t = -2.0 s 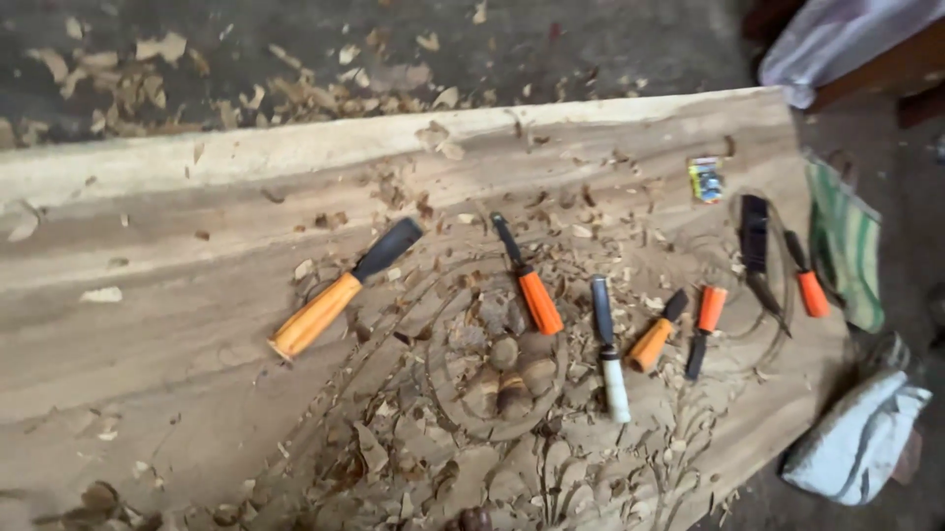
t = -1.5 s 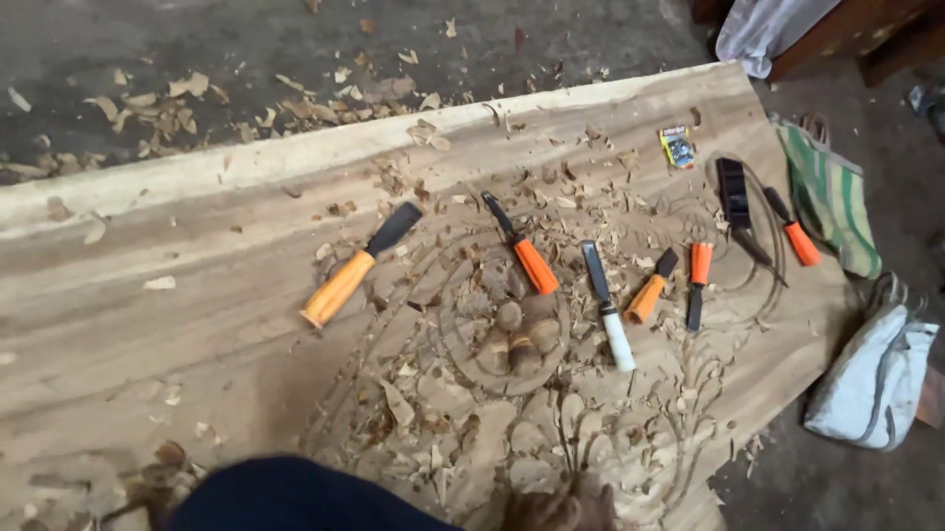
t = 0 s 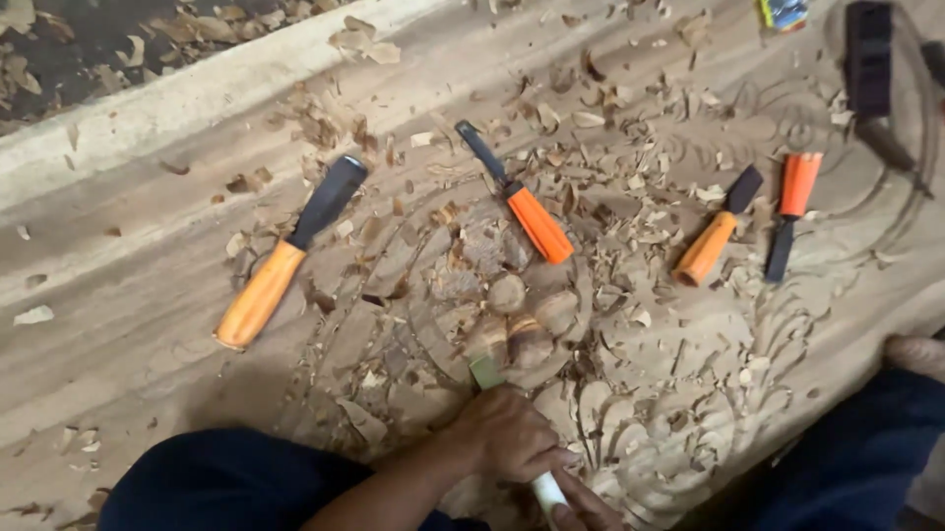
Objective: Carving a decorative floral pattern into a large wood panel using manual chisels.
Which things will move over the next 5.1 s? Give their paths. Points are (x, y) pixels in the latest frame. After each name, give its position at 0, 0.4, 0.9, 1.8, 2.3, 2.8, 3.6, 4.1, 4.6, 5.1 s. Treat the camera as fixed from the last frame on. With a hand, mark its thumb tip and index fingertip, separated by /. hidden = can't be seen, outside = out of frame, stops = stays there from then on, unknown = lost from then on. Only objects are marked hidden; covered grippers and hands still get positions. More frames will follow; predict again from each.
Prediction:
white-handled chisel: (524, 444) (529, 467) (535, 464) (547, 470) (532, 454) (520, 467) (532, 460) (549, 459) stops
left hand: (562, 463)/(523, 460) (577, 458)/(533, 461) (575, 451)/(533, 456) (576, 442)/(538, 453) (581, 486)/(575, 479) (569, 465)/(520, 466) (576, 441)/(521, 446) (580, 428)/(535, 441) (590, 465)/(541, 458) (583, 437)/(545, 450)
right hand: (559, 511)/(554, 473) (566, 530)/(560, 493) (625, 525)/(594, 494) (620, 524)/(602, 498) unknown

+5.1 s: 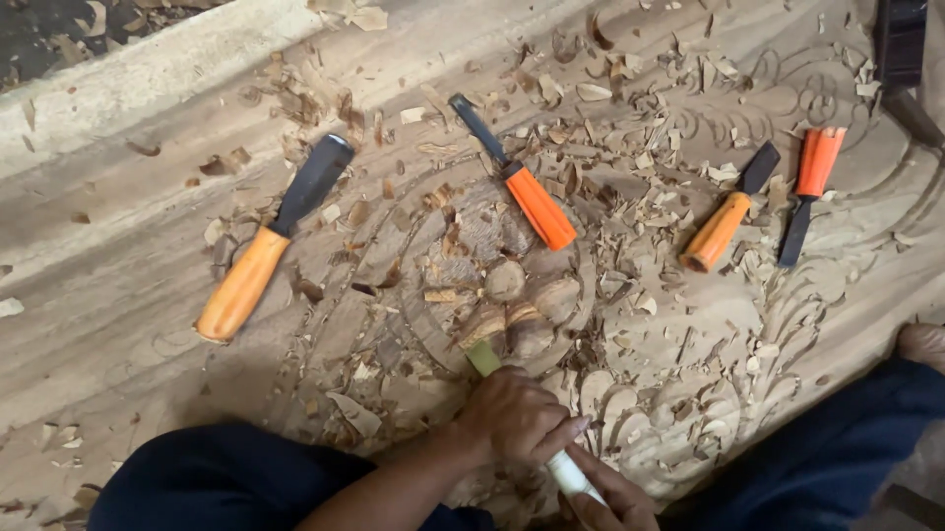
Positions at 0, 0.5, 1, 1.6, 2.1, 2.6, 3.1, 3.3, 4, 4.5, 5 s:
white-handled chisel: (542, 438) (541, 438) (545, 442) (540, 439) (531, 439) (519, 443) (513, 441) (536, 437) (527, 451) (525, 442) (533, 442)
left hand: (581, 425)/(540, 436) (568, 413)/(522, 428) (567, 410)/(527, 424) (572, 411)/(530, 426) (576, 489)/(520, 459) (558, 509)/(513, 452) (542, 503)/(489, 446) outside/(525, 473) (581, 479)/(528, 454) (570, 465)/(522, 446) (563, 444)/(522, 440)
right hand: (579, 503)/(567, 453) (614, 487)/(607, 446) unknown

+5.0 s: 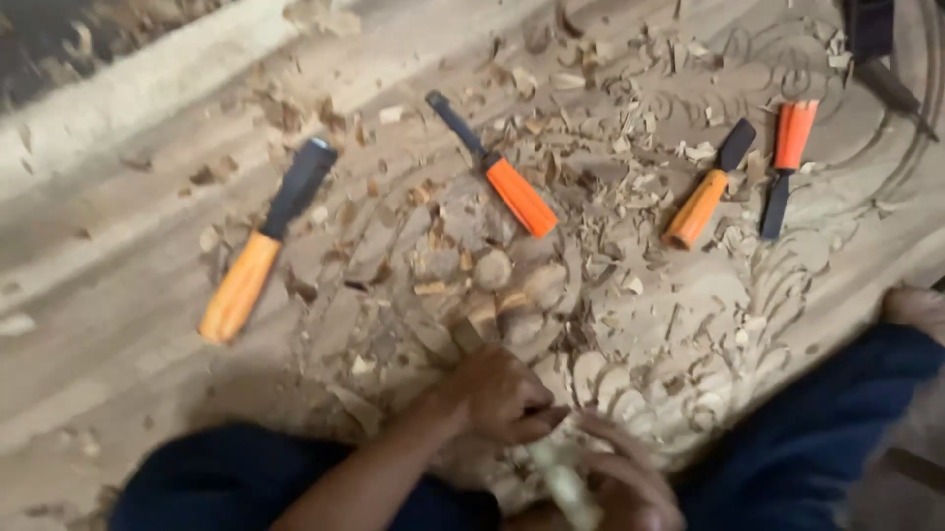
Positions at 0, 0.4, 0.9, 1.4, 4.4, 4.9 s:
white-handled chisel: (527, 431) (528, 434) (528, 448) (512, 456) (510, 426) (510, 424)
left hand: (557, 432)/(518, 431) (553, 406)/(514, 413) (557, 428)/(520, 431) (560, 482)/(504, 463) (556, 470)/(505, 437) (557, 460)/(508, 425)
right hand: (642, 497)/(591, 448) (603, 479)/(592, 468) (610, 509)/(589, 480) (559, 508)/(555, 475) unknown

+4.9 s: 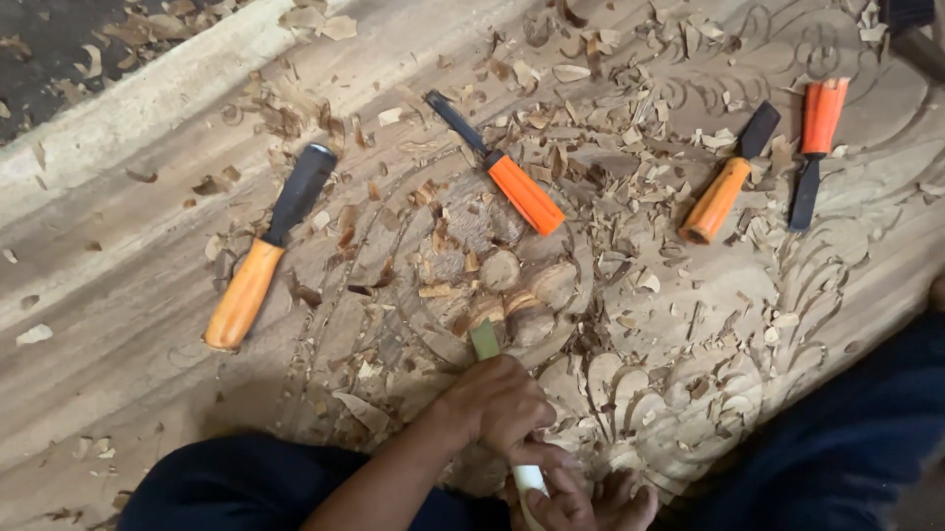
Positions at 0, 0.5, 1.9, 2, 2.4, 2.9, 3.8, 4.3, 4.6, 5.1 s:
white-handled chisel: (514, 428) (531, 423) (565, 404) (584, 423) (560, 403) (553, 408) (554, 387) (572, 392) (562, 396) (563, 390)
left hand: (561, 465)/(513, 428) (578, 444)/(523, 416) (604, 383)/(565, 397) (635, 444)/(576, 428) (600, 426)/(537, 418) (598, 411)/(539, 411) (592, 382)/(547, 385) (614, 408)/(587, 397) (597, 384)/(546, 395) (601, 369)/(553, 386)

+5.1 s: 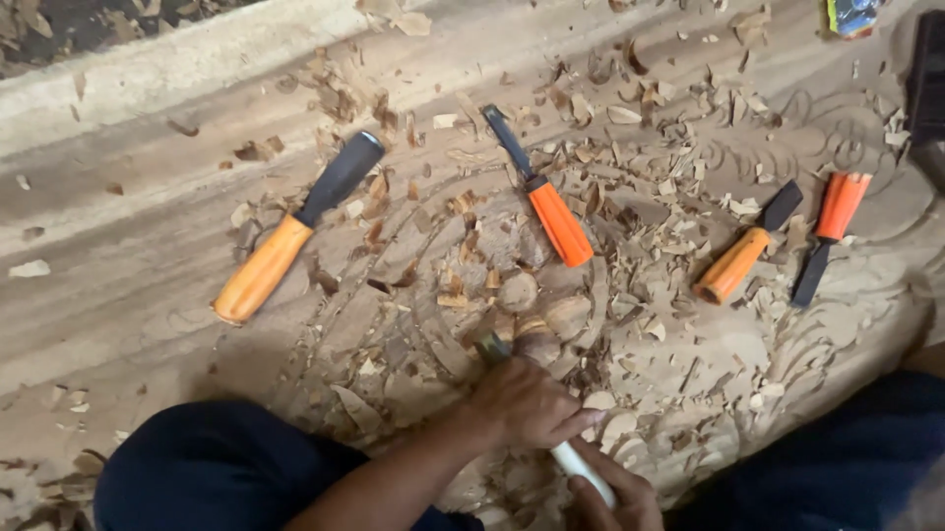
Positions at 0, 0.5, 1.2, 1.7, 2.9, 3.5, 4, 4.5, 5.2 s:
white-handled chisel: (551, 431) (552, 400) (550, 434) (552, 422) (384, 265) (353, 277) (364, 275) (376, 271) (389, 268)
left hand: (596, 419)/(543, 426) (595, 394)/(551, 400) (591, 423)/(546, 427) (591, 404)/(542, 419) (389, 229)/(392, 231) (377, 256)/(380, 262) (390, 261)/(389, 247) (383, 245)/(387, 234) (394, 231)/(377, 216)
right hand: (578, 480)/(573, 440) (584, 449)/(575, 411) (584, 483)/(578, 444) (585, 467)/(575, 435) (506, 405)/(502, 386) (276, 201)/(225, 168) (19, 197)/(175, 216) (572, 268)/(555, 258) (502, 422)/(489, 412)

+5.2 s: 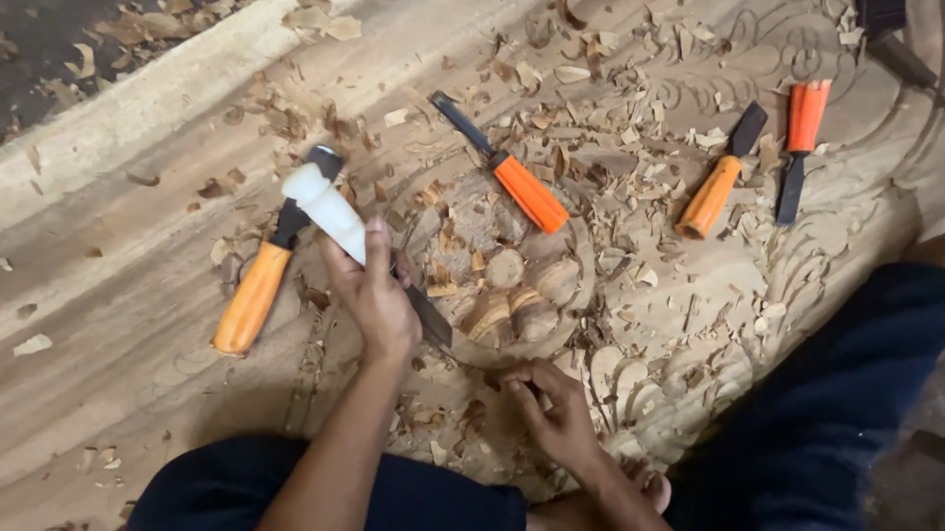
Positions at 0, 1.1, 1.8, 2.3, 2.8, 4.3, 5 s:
white-handled chisel: (375, 263) hidden (367, 247) (404, 284) hidden (561, 380) (577, 360)
left hand: (371, 226)/(353, 215) (399, 270)/(386, 267) (376, 238)/(356, 206) (427, 268)/(424, 263) (414, 251)/(413, 242) (596, 362)/(568, 366) (603, 337)/(582, 344)
right hand: (515, 384)/(500, 377) (258, 295)/(283, 280) (518, 308)/(511, 280) (553, 314)/(540, 313) (254, 286)/(267, 277) (593, 429)/(588, 390) (619, 401)/(605, 363)

